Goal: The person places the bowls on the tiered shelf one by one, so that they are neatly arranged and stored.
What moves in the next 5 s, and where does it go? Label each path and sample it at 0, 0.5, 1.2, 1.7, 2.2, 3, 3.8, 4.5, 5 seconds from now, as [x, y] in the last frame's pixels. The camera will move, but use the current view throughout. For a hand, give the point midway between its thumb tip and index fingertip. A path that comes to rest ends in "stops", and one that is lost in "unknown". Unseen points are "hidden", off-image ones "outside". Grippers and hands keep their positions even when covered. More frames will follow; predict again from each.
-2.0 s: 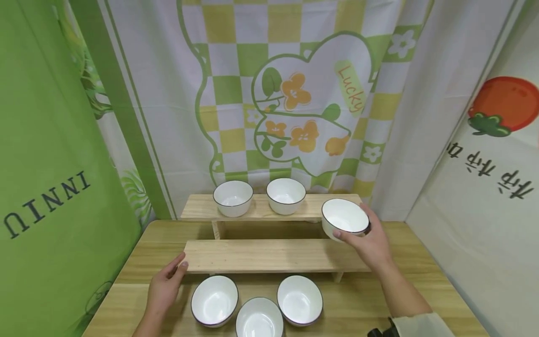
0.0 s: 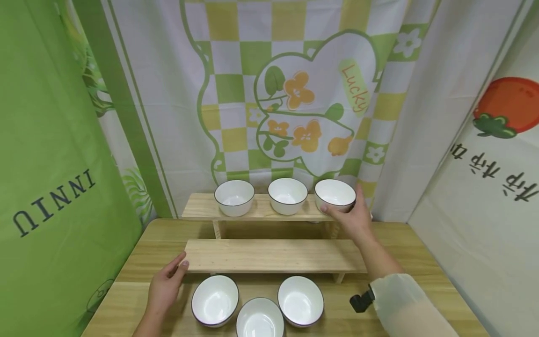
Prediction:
right hand: [345, 194] [349, 201] [351, 217] [350, 230] [344, 246] [332, 273] [326, 289] [316, 299] [310, 300]

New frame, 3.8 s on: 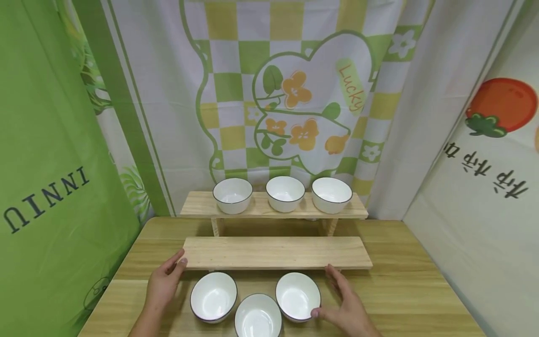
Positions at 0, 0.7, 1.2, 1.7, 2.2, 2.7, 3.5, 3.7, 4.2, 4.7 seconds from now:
white bowl with dark rim: [298, 297] [298, 297] [298, 297] [298, 297] [304, 293] [312, 283] [325, 261] [327, 258] [328, 248] [329, 243]
right hand: [323, 285] [313, 294] [307, 296] [306, 294] [312, 291] [320, 283] [334, 261] [335, 258] [336, 246] [339, 243]

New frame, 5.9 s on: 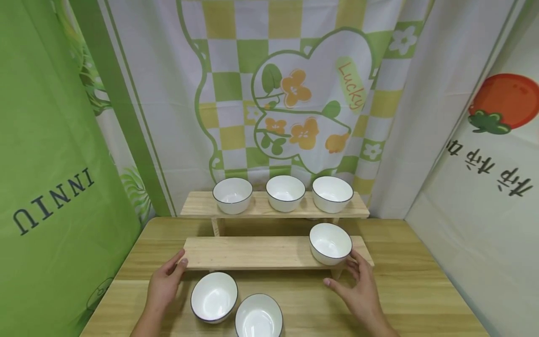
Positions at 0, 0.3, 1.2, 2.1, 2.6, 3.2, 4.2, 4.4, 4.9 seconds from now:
white bowl with dark rim: [259, 318] [259, 318] [259, 318] [259, 318] [259, 318] [259, 318] [262, 315] [266, 310] [276, 285]
right hand: [341, 262] [338, 270] [318, 283] [298, 299] [285, 306] [272, 311] [273, 312] [276, 306] [285, 283]

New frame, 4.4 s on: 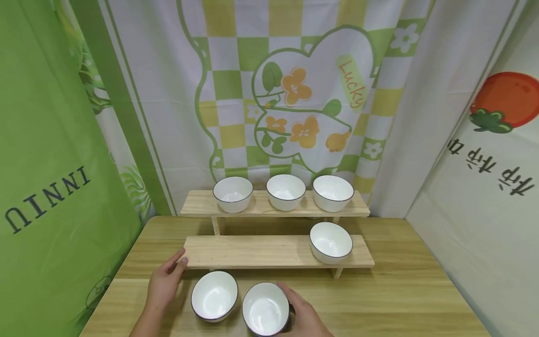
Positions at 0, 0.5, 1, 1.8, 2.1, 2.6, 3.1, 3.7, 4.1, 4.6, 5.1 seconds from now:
white bowl with dark rim: [266, 309] [276, 284] [282, 262] [282, 246] [281, 243] stops
right hand: [276, 305] [286, 282] [292, 263] [293, 247] [293, 244] [294, 243] [299, 254] [314, 264] [327, 267] [347, 264] [364, 254]

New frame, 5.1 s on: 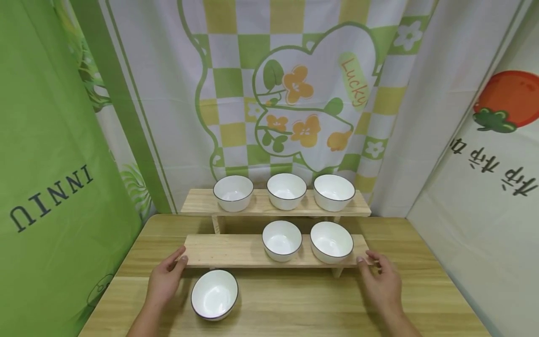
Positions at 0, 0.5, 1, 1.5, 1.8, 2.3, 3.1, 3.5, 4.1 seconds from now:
white bowl with dark rim: [215, 295] [215, 295] [215, 295] [215, 295] [215, 295] [215, 294] [216, 290] [215, 275] [222, 251]
left hand: [190, 249] [189, 251] [190, 261] [199, 277] [210, 289] [216, 292] [221, 289] [218, 274] [225, 249]

